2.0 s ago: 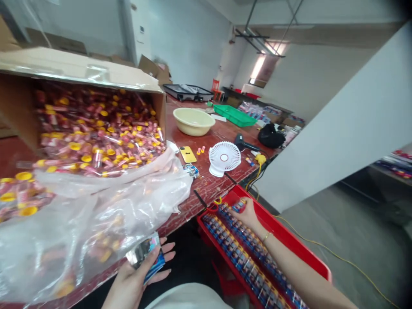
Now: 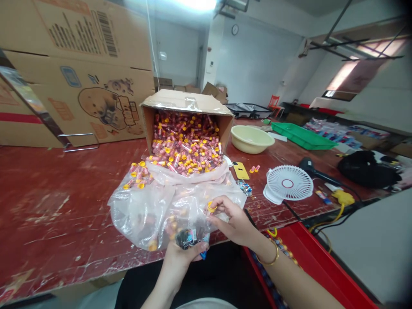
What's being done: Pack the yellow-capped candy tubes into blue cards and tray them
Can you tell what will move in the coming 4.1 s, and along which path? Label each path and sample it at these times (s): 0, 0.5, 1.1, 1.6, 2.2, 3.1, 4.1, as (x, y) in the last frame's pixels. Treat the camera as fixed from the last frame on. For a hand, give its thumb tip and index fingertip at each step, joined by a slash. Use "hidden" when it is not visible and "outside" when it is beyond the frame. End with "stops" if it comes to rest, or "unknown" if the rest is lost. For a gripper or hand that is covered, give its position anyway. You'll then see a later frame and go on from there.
stack of blue printed sleeves: (189, 239) (191, 241) (193, 241) (200, 244) (212, 237) (183, 240) (199, 242)
yellow-capped candy tube: (210, 210) (206, 219) (208, 238) (227, 233) (304, 275) hidden hidden
left hand: (207, 240)/(200, 234) (208, 239)/(204, 234) (208, 236)/(210, 231) (207, 232)/(210, 229) (220, 235)/(219, 234) (192, 235)/(187, 231) (209, 235)/(207, 233)
right hand: (210, 218)/(212, 210) (203, 220)/(208, 211) (202, 259)/(208, 231) (222, 247)/(232, 219) (295, 281)/(307, 273) (178, 161)/(180, 159) (217, 219)/(217, 209)

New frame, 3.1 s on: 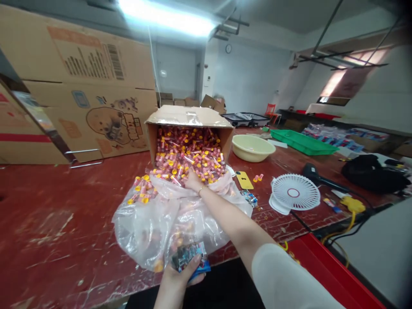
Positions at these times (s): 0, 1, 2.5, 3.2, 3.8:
stack of blue printed sleeves: (191, 258) (208, 260) (207, 257) (221, 263) (220, 259)
yellow-capped candy tube: hidden (225, 226) (224, 256) (342, 284) outside
left hand: (201, 252)/(195, 248) (218, 252)/(215, 249) (224, 256)/(223, 251) (233, 261)/(230, 255) (233, 256)/(229, 252)
right hand: (182, 174)/(184, 172) (226, 234)/(225, 224) (221, 278)/(223, 246) (322, 281)/(339, 276) outside/(336, 302)

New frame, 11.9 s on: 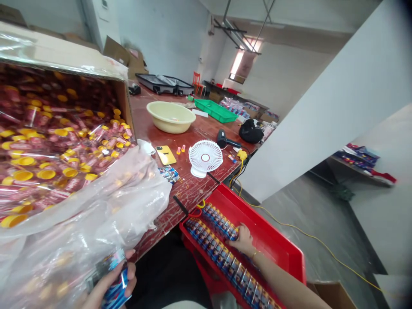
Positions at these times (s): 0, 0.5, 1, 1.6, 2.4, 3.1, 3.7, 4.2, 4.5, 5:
stack of blue printed sleeves: hidden (83, 295) outside outside outside outside outside (81, 294) (89, 289) (101, 282)
yellow-capped candy tube: hidden hidden hidden (62, 232) (69, 279) (86, 293) (94, 287) (222, 201) (242, 235) hidden
right hand: (228, 241)/(235, 230) (177, 217)/(180, 209) (52, 207)/(55, 200) (55, 235)/(61, 212) (64, 298)/(86, 263) outside/(81, 276) outside/(90, 272) (218, 213)/(225, 199) (241, 244)/(245, 230) (220, 224)/(225, 211)

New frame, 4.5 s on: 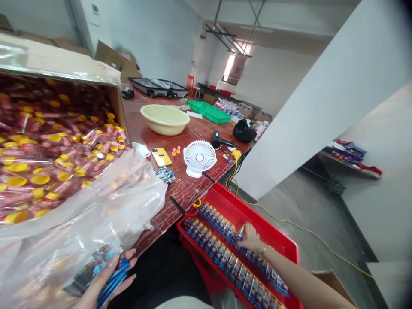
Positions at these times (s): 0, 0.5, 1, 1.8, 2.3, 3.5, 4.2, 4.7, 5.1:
stack of blue printed sleeves: (88, 287) (100, 280) outside outside outside (104, 289) (120, 268) outside outside
yellow-capped candy tube: hidden hidden hidden (30, 262) (58, 291) (231, 214) (240, 241) hidden hidden
right hand: (239, 243)/(243, 229) (218, 223)/(223, 211) (42, 199)/(18, 207) (29, 275)/(31, 258) outside/(66, 267) (223, 220)/(232, 211) (238, 250)/(245, 237) (81, 216)/(68, 214) (29, 205)/(10, 199)

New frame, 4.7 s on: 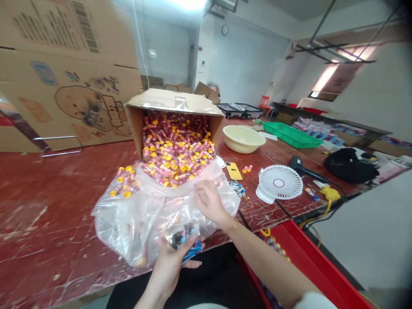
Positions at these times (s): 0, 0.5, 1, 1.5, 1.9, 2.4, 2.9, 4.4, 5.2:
stack of blue printed sleeves: (187, 240) (171, 245) (183, 243) (185, 247) (185, 243) (185, 245) (186, 247) (193, 247) (216, 245)
yellow-capped candy tube: hidden hidden (205, 200) (202, 214) (201, 235) (204, 215) (196, 218) (213, 233) outside
left hand: (198, 231)/(197, 231) (182, 234)/(185, 233) (201, 238)/(192, 235) (200, 234)/(196, 234) (196, 230)/(192, 229) (197, 238)/(194, 234) (206, 246)/(195, 238) (203, 233)/(204, 230) (227, 244)/(226, 239)
right hand: (197, 192)/(193, 188) (180, 176)/(175, 170) (201, 209)/(197, 198) (201, 210)/(205, 206) (198, 235)/(202, 230) (200, 217)/(203, 212) (194, 220)/(196, 215) (208, 250)/(217, 222) outside

